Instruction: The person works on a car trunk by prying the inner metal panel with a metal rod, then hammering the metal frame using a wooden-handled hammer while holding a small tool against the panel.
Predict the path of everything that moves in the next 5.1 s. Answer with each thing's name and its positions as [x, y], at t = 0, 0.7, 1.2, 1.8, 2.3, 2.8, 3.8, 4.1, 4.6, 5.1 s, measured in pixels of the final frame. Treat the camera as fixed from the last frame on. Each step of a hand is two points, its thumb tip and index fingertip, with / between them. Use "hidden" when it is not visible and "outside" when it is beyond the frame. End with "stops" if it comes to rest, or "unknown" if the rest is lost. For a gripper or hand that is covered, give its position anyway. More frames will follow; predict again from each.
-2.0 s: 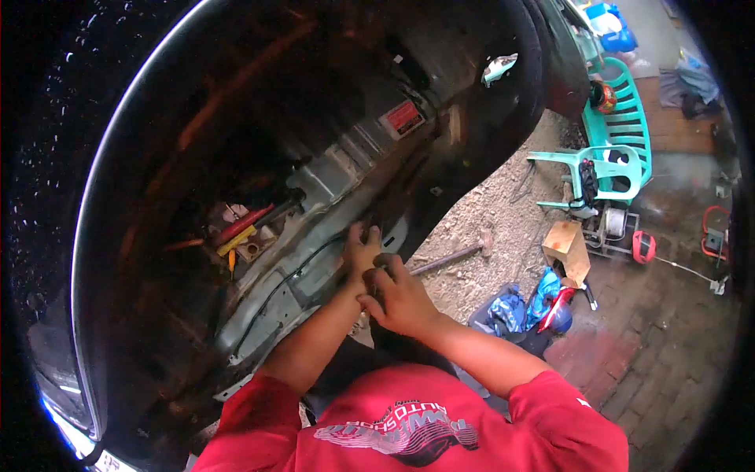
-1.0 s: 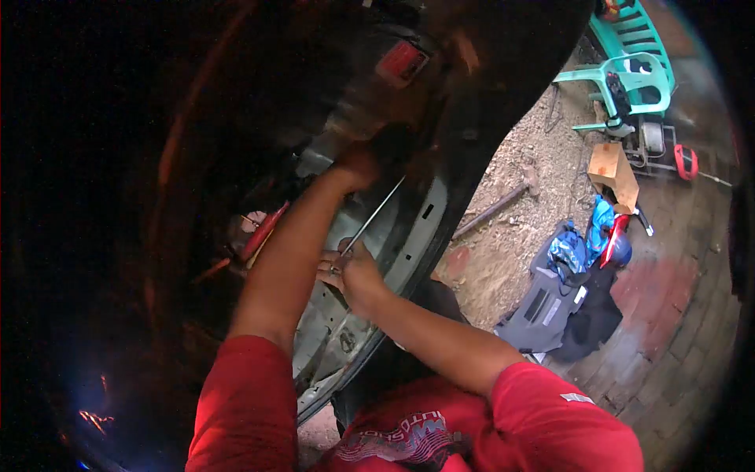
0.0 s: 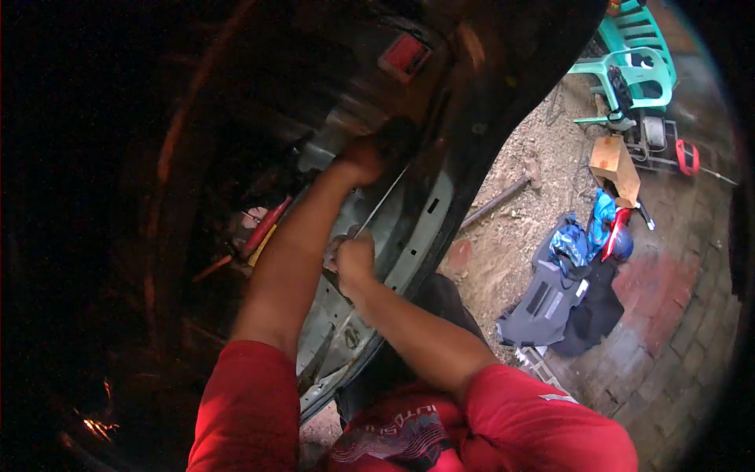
thin metal pry rod: [373, 215] [375, 217] [375, 210] [383, 216] [359, 184] [389, 158] [374, 203] [373, 200] [386, 211] [434, 193]
left hand: [395, 155]/[390, 144] [387, 158]/[391, 149] [407, 162]/[401, 139] [404, 176]/[393, 144] [397, 171]/[395, 152] [385, 164]/[381, 145] [390, 156]/[386, 143] stops
right hand: [342, 237]/[344, 232] [346, 248]/[350, 241] [341, 240]/[343, 230] [354, 240]/[359, 241] [314, 192]/[303, 187] [314, 164]/[287, 162] [336, 218]/[329, 218] [334, 212]/[324, 213] [369, 209]/[370, 212] [421, 203]/[420, 210]

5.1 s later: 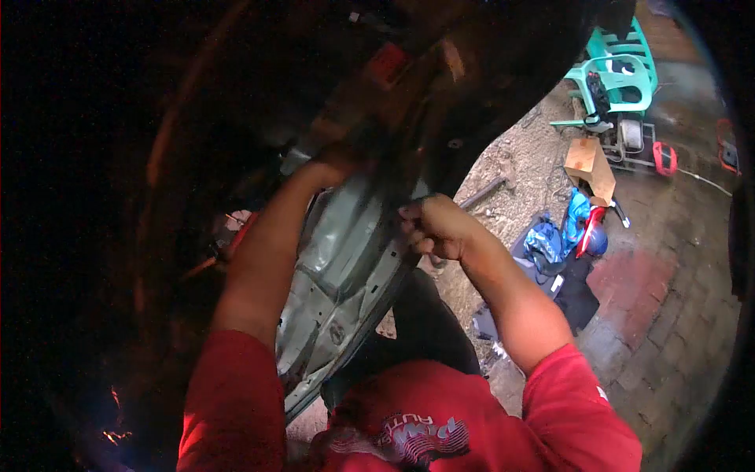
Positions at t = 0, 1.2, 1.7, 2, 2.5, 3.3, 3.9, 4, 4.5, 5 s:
thin metal pry rod: [412, 201] [382, 178] [387, 175] [396, 190] [398, 195] [436, 133] [425, 91] [423, 84] [412, 48] [408, 55]
left hand: [372, 164]/[364, 158] [344, 133]/[329, 108] [406, 98]/[405, 83] [421, 75]/[417, 64] [425, 67]/[421, 58] [416, 75]/[414, 67] [413, 76]/[412, 66] [413, 80]/[412, 69] [416, 73]/[413, 66] [413, 82]/[404, 74]
right hand: [400, 210]/[399, 217] [396, 147]/[388, 146] [394, 126]/[385, 127] [405, 145]/[396, 142] [400, 153]/[392, 154] [425, 150]/[432, 141] [351, 6]/outside [353, 4]/outside outside [401, 16]/[395, 7]

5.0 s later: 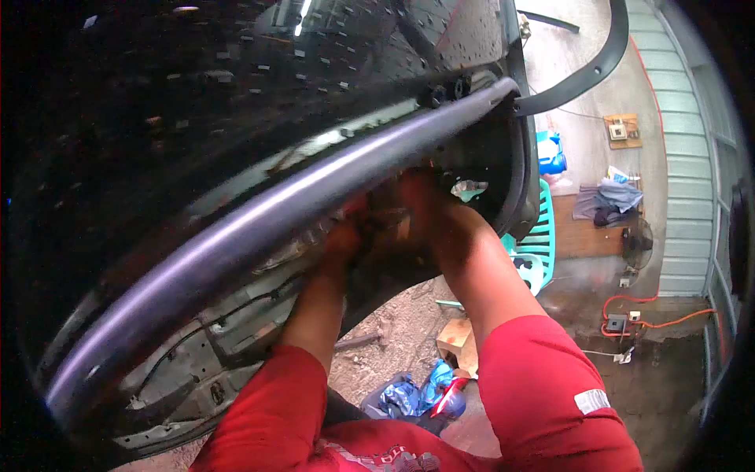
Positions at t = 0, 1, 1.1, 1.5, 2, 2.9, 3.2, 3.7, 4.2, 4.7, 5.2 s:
thin metal pry rod: [387, 210] [415, 203] [417, 203] [416, 201] [421, 198] [399, 236] [398, 227] [396, 214] [404, 207] [393, 214] [409, 202]
left hand: [369, 228]/[364, 219] [208, 393]/[186, 383] [204, 392]/[186, 385] [205, 394]/[191, 390] stops
right hand: [400, 184]/[400, 176] [431, 188]/[432, 184] [429, 186]/[430, 182] [426, 184]/[427, 180] [432, 185]/[433, 180] [378, 255]/[379, 253] [370, 266]/[367, 260] [409, 218]/[402, 218] [420, 205]/[406, 212] [413, 222]/[413, 217] [421, 197]/[414, 203]

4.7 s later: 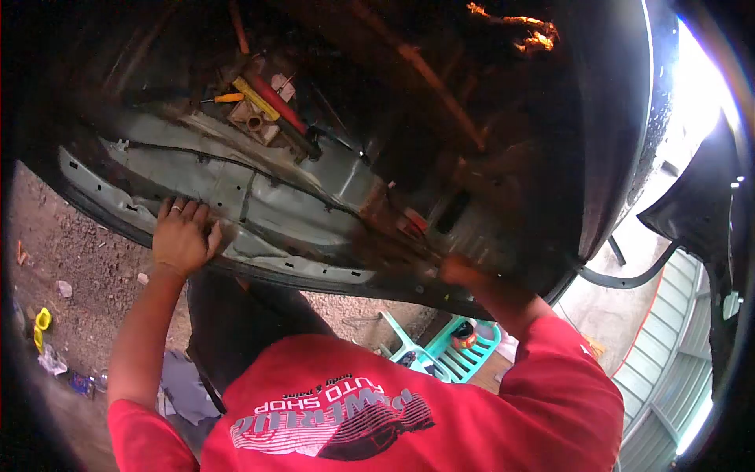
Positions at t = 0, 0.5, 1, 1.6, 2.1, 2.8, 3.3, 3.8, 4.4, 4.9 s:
thin metal pry rod: [436, 257] [452, 260] hidden hidden hidden hidden [435, 225] [428, 176] [423, 82] [384, 115]
black wiring harness: [321, 198] [321, 198] [321, 198] [321, 198] [321, 198] [321, 198] [321, 198] [261, 149] [164, 111] [172, 117]
right hand: [445, 274]/[445, 271] [462, 265]/[452, 264] [443, 268]/[445, 265] [426, 273]/[429, 269] [429, 266]/[433, 259] [421, 256]/[426, 248] [428, 226]/[428, 222] [415, 166]/[411, 169] [406, 48]/[416, 29] [417, 18]/[416, 14]

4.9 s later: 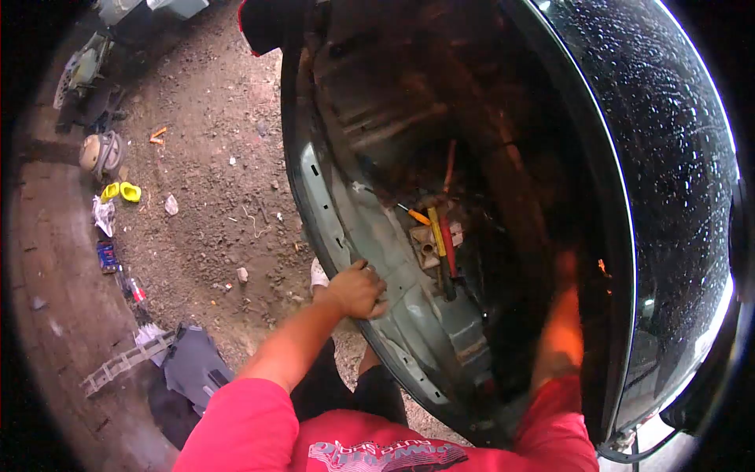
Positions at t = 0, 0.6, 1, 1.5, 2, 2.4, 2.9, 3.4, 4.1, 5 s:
thin metal pry rod: [521, 295] [491, 303] hidden hidden hidden hidden hidden hidden hidden hidden
wooden-handled hammer: [449, 166] [449, 166] [449, 166] [449, 166] [449, 166] [449, 166] [449, 166] [452, 165] [447, 250] [385, 248]
black wiring harness: [390, 206] [380, 204] [405, 207] [375, 203] [423, 61] [366, 99] [343, 112] stops
left hand: [384, 306]/[378, 288] [386, 304]/[379, 287] [386, 303]/[380, 286] [386, 304]/[377, 290] [387, 301]/[380, 287] [385, 300]/[380, 285] [386, 298]/[379, 286] [388, 294]/[382, 282] [382, 293]/[380, 278] [334, 172]/[296, 144]
right hand: [568, 233]/[567, 228] [504, 281]/[496, 281] [443, 219]/[446, 208] [391, 213]/[394, 204] [441, 96]/[444, 93] [368, 100]/[375, 93] [418, 177]/[431, 161] [456, 162]/[448, 157] [448, 224]/[448, 218] [396, 252]/[420, 225]

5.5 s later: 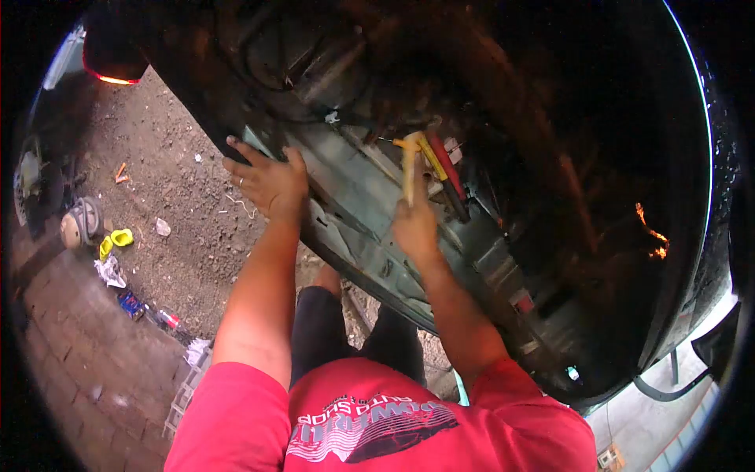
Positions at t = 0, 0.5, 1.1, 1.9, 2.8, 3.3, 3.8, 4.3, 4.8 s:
wooden-handled hammer: [409, 177] [428, 173] [401, 200] [387, 209] [390, 207] [440, 193] [461, 189] [418, 232] [456, 190]
right hand: [398, 203]/[417, 165] [397, 208]/[416, 176] [411, 218]/[413, 193] [403, 214]/[407, 186] [401, 227]/[405, 219] [441, 224]/[441, 222] [418, 228]/[422, 227] [426, 248]/[434, 244] [431, 234]/[439, 230]

